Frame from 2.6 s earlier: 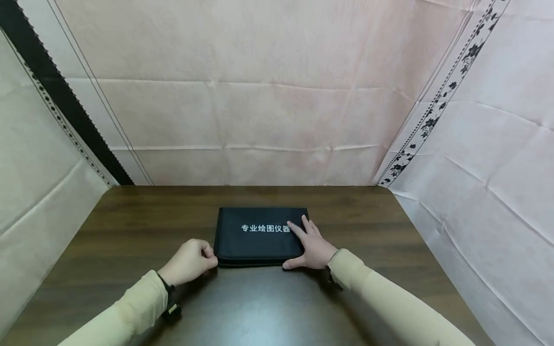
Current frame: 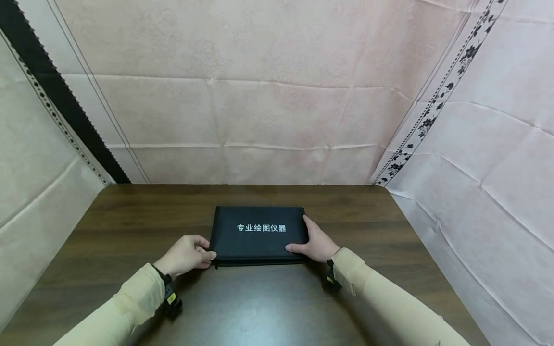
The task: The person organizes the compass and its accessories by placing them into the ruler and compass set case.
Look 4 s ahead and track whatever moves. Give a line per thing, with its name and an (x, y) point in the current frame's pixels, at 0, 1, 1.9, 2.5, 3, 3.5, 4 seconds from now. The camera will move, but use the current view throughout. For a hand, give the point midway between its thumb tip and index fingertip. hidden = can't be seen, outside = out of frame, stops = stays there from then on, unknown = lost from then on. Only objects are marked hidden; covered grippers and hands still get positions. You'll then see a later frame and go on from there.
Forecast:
left hand: (211, 253) (215, 267) (204, 266) (205, 262) (208, 266) (199, 260) unknown

